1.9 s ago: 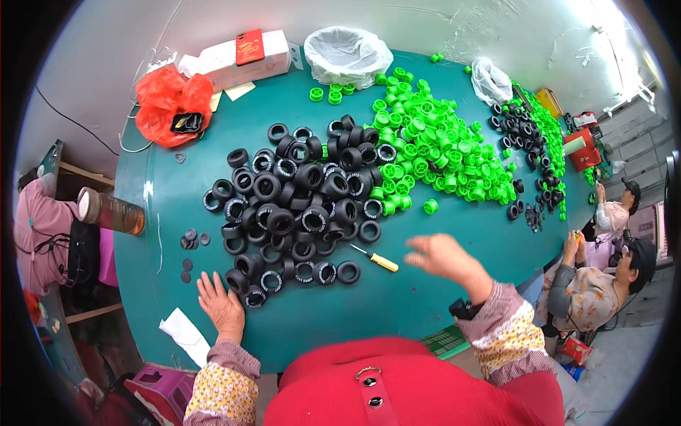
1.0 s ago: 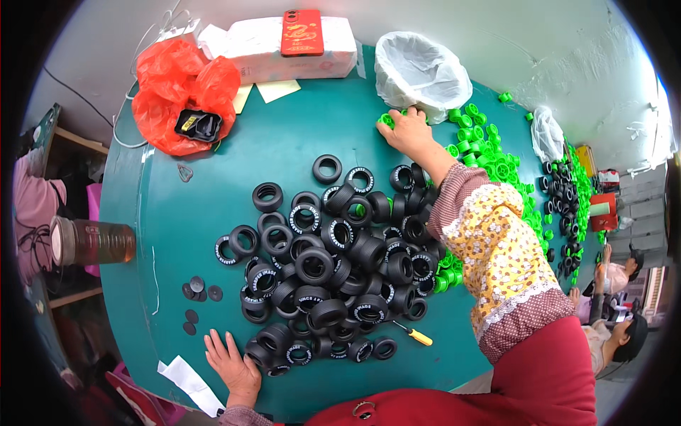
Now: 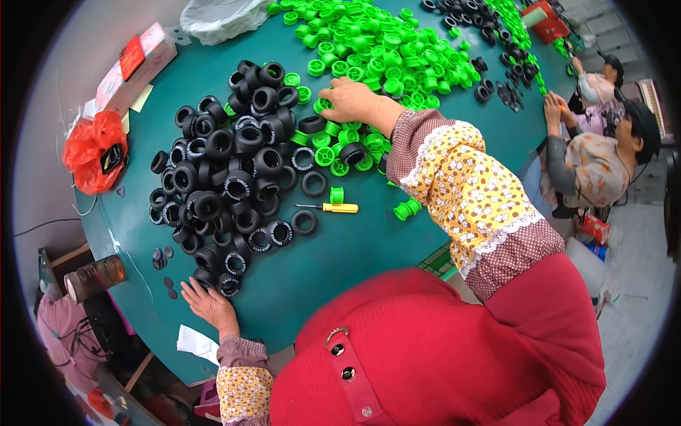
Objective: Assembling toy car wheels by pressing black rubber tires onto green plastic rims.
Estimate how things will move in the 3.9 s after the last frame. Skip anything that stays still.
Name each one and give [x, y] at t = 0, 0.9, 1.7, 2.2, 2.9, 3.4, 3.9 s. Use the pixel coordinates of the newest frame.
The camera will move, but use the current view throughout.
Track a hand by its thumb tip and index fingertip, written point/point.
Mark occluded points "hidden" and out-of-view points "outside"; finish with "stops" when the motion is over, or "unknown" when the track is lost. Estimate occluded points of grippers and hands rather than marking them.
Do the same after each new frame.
pile of green plastic rims: [372, 64] [363, 107] stops
green plastic rim: [337, 196] [337, 196] [328, 257] [325, 240] [321, 209] [343, 223] [343, 223]
green plastic rim: hidden [357, 261] [358, 252] [361, 202] [388, 215] stops
green plastic rim: hidden [470, 180] [412, 194] stops
left hand: [208, 289]/[189, 279] [199, 279]/[181, 270] [339, 293]/[360, 276] [345, 233]/[355, 212] [334, 220]/[348, 199] [350, 235]/[368, 219] [324, 279]/[319, 271]
right hand: [324, 115]/[322, 96] [459, 174]/[476, 166] [403, 212]/[422, 196] [402, 212]/[422, 196] [410, 231]/[425, 223] [406, 302]/[413, 297] [367, 353]/[370, 343]

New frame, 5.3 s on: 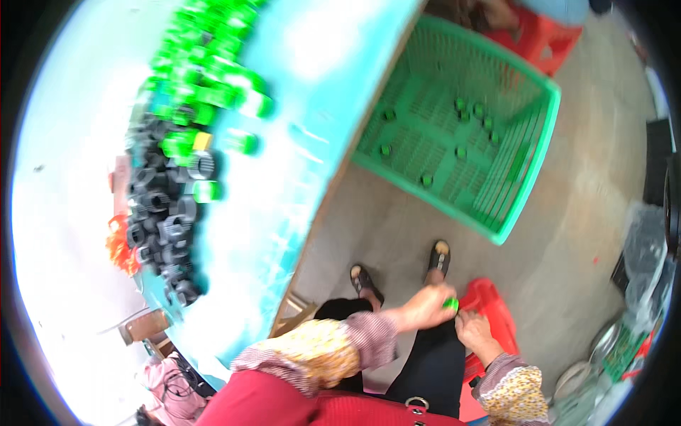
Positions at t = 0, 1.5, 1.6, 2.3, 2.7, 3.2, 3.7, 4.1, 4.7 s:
white tissue: [219, 368] [219, 368] [219, 368] [164, 372] hidden hidden hidden hidden hidden
green plastic rim: [451, 305] [225, 176] stops
left hand: [453, 308]/[450, 299] [202, 299]/[214, 294] [206, 313]/[216, 308] [163, 382]/[165, 386] unknown
right hand: [458, 322]/[462, 316] [275, 126]/[274, 88] [279, 133]/[276, 93] [319, 148]/[295, 120] [323, 140]/[299, 116] [331, 127]/[307, 106] [338, 137]/[312, 113] [332, 137]/[311, 112] [331, 141]/[309, 115]

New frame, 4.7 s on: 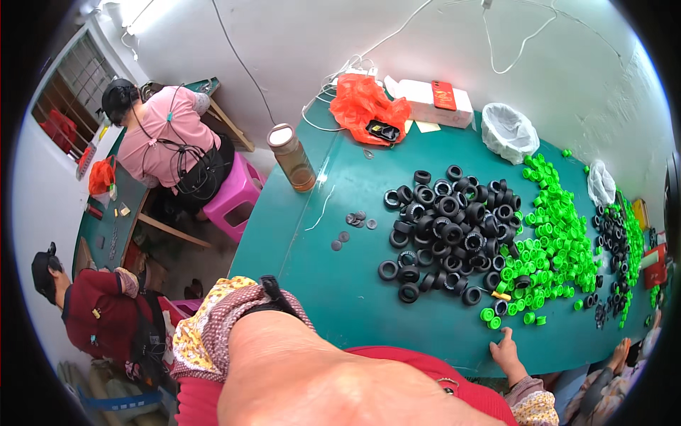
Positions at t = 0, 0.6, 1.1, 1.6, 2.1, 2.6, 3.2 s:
white tissue: hidden [323, 253] [281, 259] [287, 258] [296, 264] [306, 272] [306, 272]
pile of green plastic rims: [553, 240] [553, 240] [553, 240] [553, 240] [539, 249] [524, 244] [539, 252]
green plastic rim: [541, 319] [541, 319] [541, 319] [550, 304] hidden hidden hidden
left hand: outside [325, 249]/[324, 254] [290, 256]/[275, 247] [289, 264]/[283, 250] [293, 270]/[275, 252] [410, 225]/[416, 196] [398, 311]/[405, 287]
right hand: [491, 344]/[503, 329] [489, 347]/[501, 331] [502, 354]/[512, 348] [536, 306]/[539, 301] [584, 220]/[587, 224] [554, 220]/[555, 222] [575, 265]/[579, 261]

